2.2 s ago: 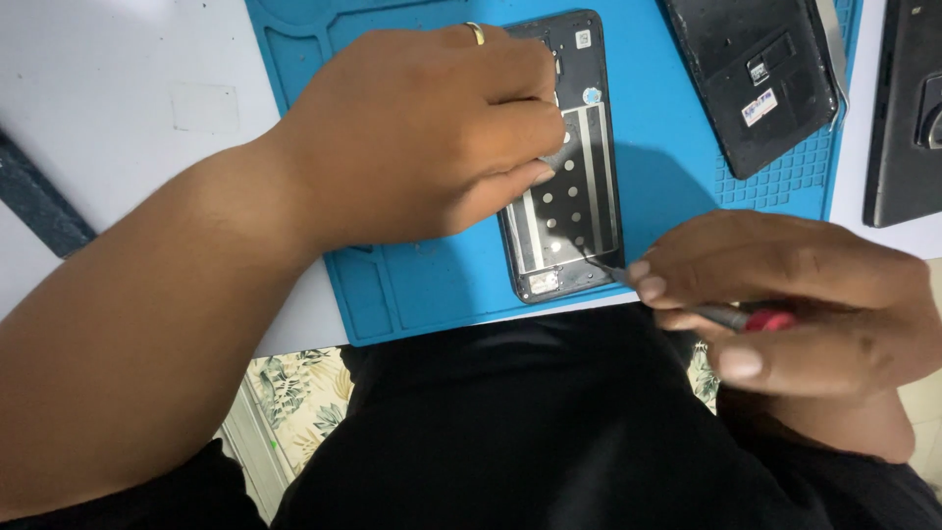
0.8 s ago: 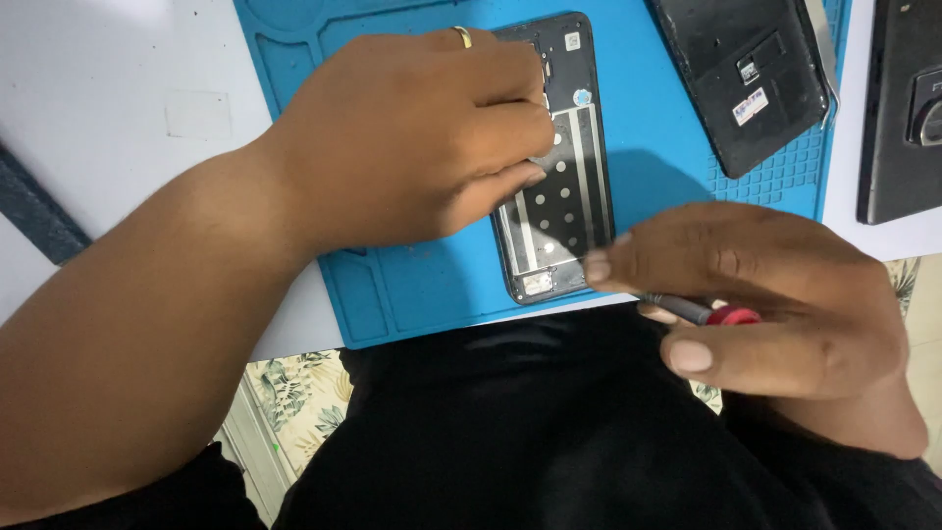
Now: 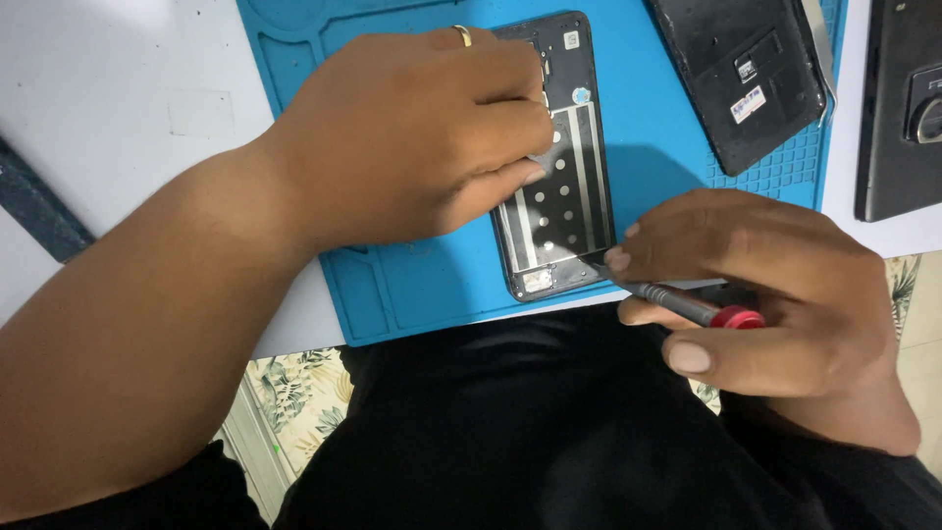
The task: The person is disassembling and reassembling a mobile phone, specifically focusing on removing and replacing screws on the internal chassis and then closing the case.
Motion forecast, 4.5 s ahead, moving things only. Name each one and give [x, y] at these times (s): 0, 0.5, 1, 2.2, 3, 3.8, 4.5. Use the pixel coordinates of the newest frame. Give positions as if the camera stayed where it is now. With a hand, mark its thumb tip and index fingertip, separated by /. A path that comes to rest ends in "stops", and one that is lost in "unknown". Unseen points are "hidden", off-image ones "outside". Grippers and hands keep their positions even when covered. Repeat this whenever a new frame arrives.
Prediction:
red-capped screwdriver: [671, 299] [676, 307] [696, 279] [746, 223] [752, 213] [645, 228] [655, 226]
left hand: [535, 160]/[519, 141] [532, 165]/[521, 140] [549, 265]/[553, 189] [499, 274]/[433, 292] [510, 277]/[533, 189] [501, 185]/[557, 22] [502, 177]/[571, 12]
right hand: [659, 342]/[677, 349] [659, 346]/[672, 349] [667, 292]/[738, 289] [721, 239]/[932, 126] [731, 236]/[934, 120] [590, 248]/[614, 183] [593, 248]/[609, 194]

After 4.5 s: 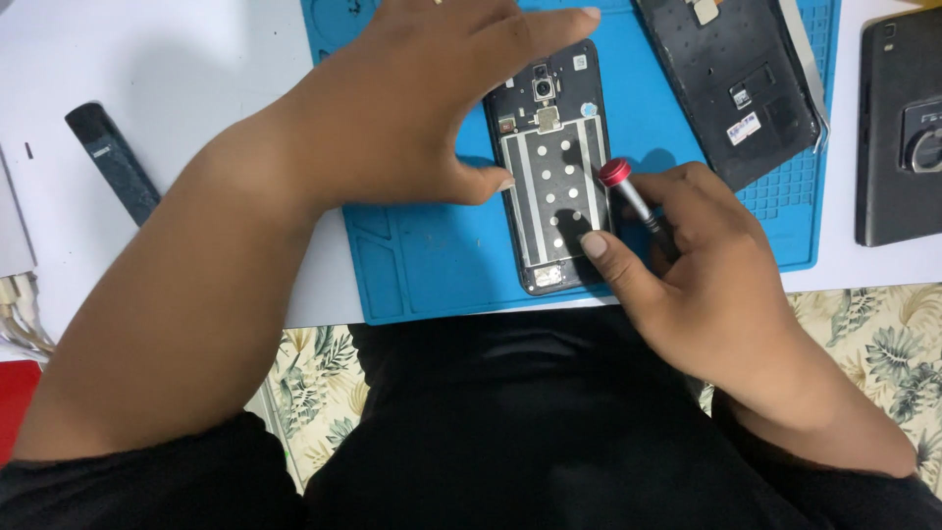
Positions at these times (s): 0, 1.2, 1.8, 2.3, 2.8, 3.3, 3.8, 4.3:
opened phone chassis: [551, 166] [553, 178] [587, 163] [591, 147] [589, 184] [563, 180] stops
red-capped screwdriver: [652, 224] [689, 219] [755, 153] [740, 95] [688, 128] [671, 139] [939, 105] [909, 64]
left hand: [517, 175]/[579, 32] [496, 244]/[597, 47] [534, 204]/[549, 59] [539, 175]/[533, 179] [556, 163]/[563, 131] [542, 115]/[538, 94] [540, 125]/[541, 78] [536, 130]/[538, 78]
right hand: [594, 239]/[613, 196] [626, 251]/[623, 163] [674, 203]/[691, 111] [769, 64]/[731, 92] [630, 149]/[629, 98] [622, 154]/[631, 147] outside/[859, 111] [849, 55]/outside

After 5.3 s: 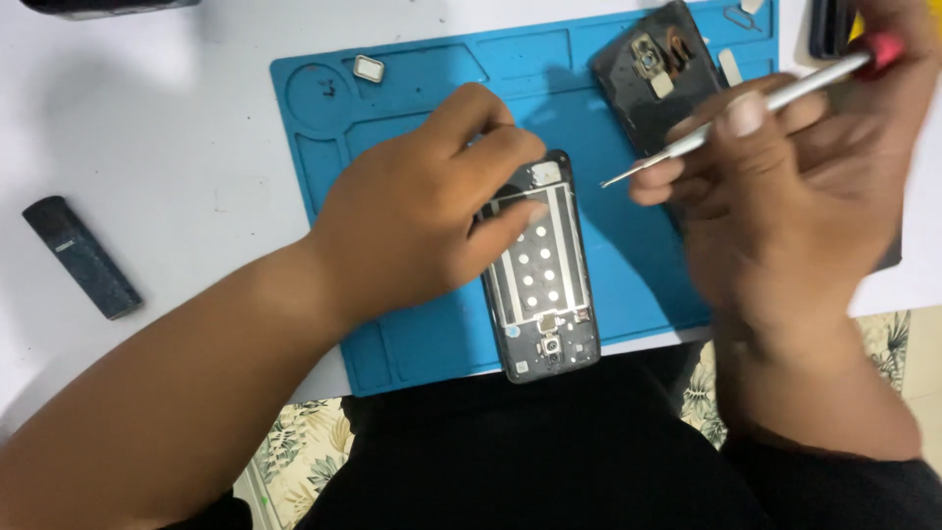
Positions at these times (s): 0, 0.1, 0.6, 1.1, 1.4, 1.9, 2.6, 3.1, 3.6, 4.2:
red-capped screwdriver: [751, 115] [716, 134] [709, 140] [709, 158] [720, 174] [764, 172] [707, 149] [695, 152] [700, 153] [691, 159]
left hand: [537, 217]/[538, 160] [545, 213]/[543, 159] [559, 214]/[558, 190] [551, 207]/[557, 199] [552, 207]/[559, 195] [563, 218]/[560, 162] [511, 158]/[511, 167] stops
right hand: [743, 99]/outside [704, 108]/[760, 51] [673, 131]/[660, 145] [662, 146]/[665, 149] [670, 167]/[804, 103] [688, 166]/[928, 100] [657, 170]/[817, 64] [649, 159]/[794, 55] [656, 159]/[799, 56] [637, 174]/[766, 71]

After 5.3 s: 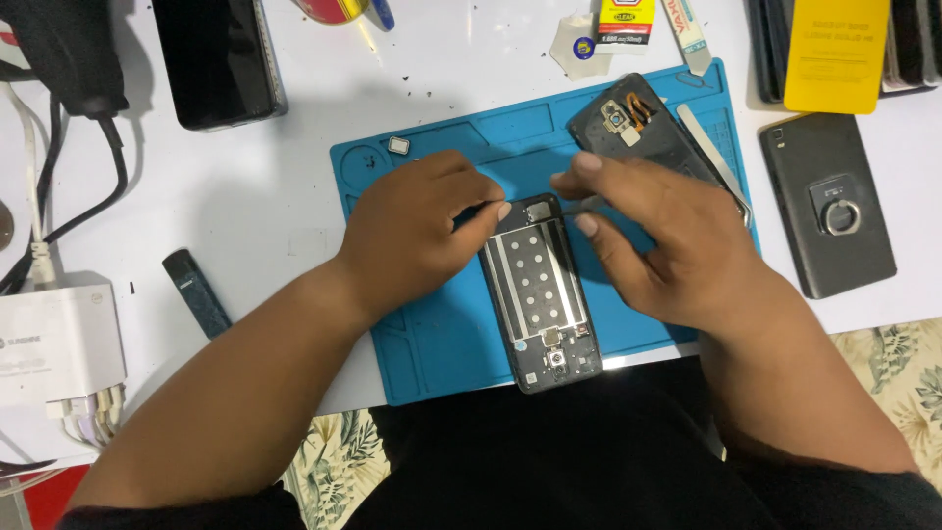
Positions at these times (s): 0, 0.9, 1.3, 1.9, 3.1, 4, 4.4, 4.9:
red-capped screwdriver: [589, 203] hidden hidden hidden [856, 126] [718, 174] [716, 179] [738, 169]
left hand: [499, 210]/[500, 208] [507, 211]/[507, 209] [517, 215]/[509, 207] [523, 211]/[514, 207] [517, 247]/[542, 226] [518, 262]/[539, 221] [503, 374]/[581, 279] [496, 376]/[532, 254]
right hand: [578, 220]/[584, 169] [564, 235]/[569, 202] [561, 231]/[567, 193] [566, 228]/[559, 193] [888, 109]/[845, 109] [694, 204]/[705, 171] [692, 208]/[723, 201] [697, 186]/[717, 151]

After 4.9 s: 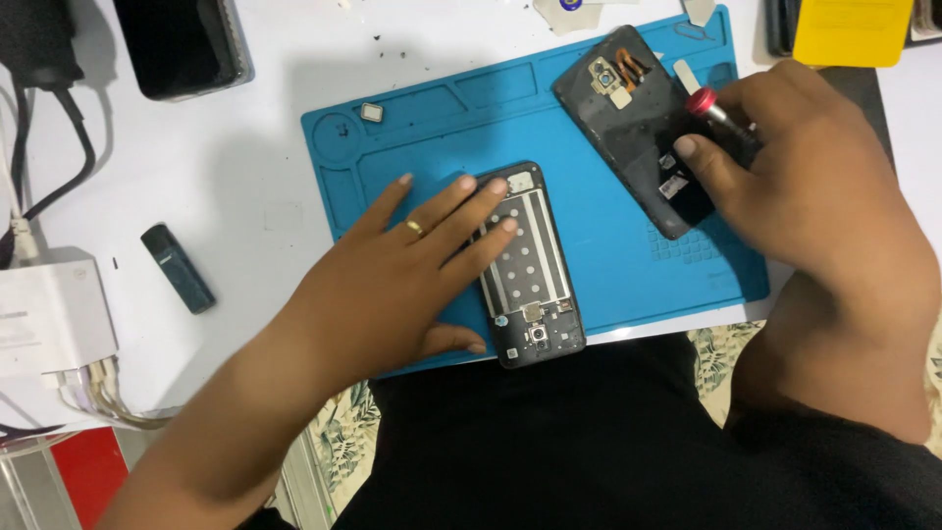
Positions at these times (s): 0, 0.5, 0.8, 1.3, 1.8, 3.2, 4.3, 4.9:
red-capped screwdriver: [739, 132] [733, 129] [729, 127] [715, 136] [711, 136] [707, 138] [755, 100] [748, 103]
black SIM tray: [670, 159] [670, 159] [670, 159] [670, 159] [670, 159] [670, 159] [670, 159] [592, 126]
left hand: [477, 351]/[511, 227] [559, 362]/[552, 232] [541, 324]/[490, 197] [543, 352]/[564, 227] [506, 249]/[483, 155] [525, 205]/[504, 136] [538, 227]/[537, 182] [641, 153]/[639, 175]
right hand: [694, 151]/[717, 112] [685, 134]/[723, 98] [683, 136]/[725, 104] [667, 162]/[702, 104] [669, 150]/[699, 102] [668, 153]/[696, 99] [754, 109]/[760, 75] [750, 111]/[763, 68]

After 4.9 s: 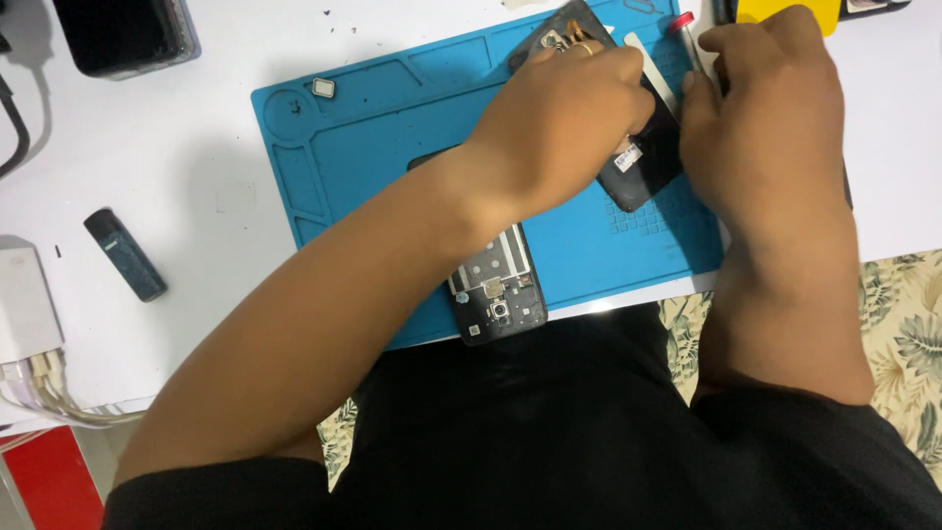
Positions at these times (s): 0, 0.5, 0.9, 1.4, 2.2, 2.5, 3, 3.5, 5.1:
opened phone chassis: [489, 258] [489, 258] [489, 258] [489, 258] [489, 258] [489, 258] [461, 217] [465, 203] [503, 227]
red-capped screwdriver: [698, 71] [664, 71] stops
black SIM tray: [548, 95] [459, 57] [385, 78] hidden hidden hidden hidden [372, 144] [372, 144]
small SIM card: [621, 133] [619, 133] hidden hidden [488, 134] hidden hidden hidden hidden
left hand: [598, 125]/[596, 146] [445, 60]/[443, 66] [365, 88]/[367, 88] [393, 116]/[385, 108] [443, 145]/[449, 175] [439, 130]/[433, 154] [396, 80]/[344, 138] [367, 83]/[368, 94] [364, 61]/[318, 114]
right hand: [701, 80]/[712, 36] [626, 138]/[630, 118] [630, 149]/[633, 134] [585, 129]/[599, 127] [483, 143]/[509, 125] [470, 194]/[512, 119] [445, 287]/[467, 153] [461, 271]/[462, 124] [543, 265]/[437, 288]

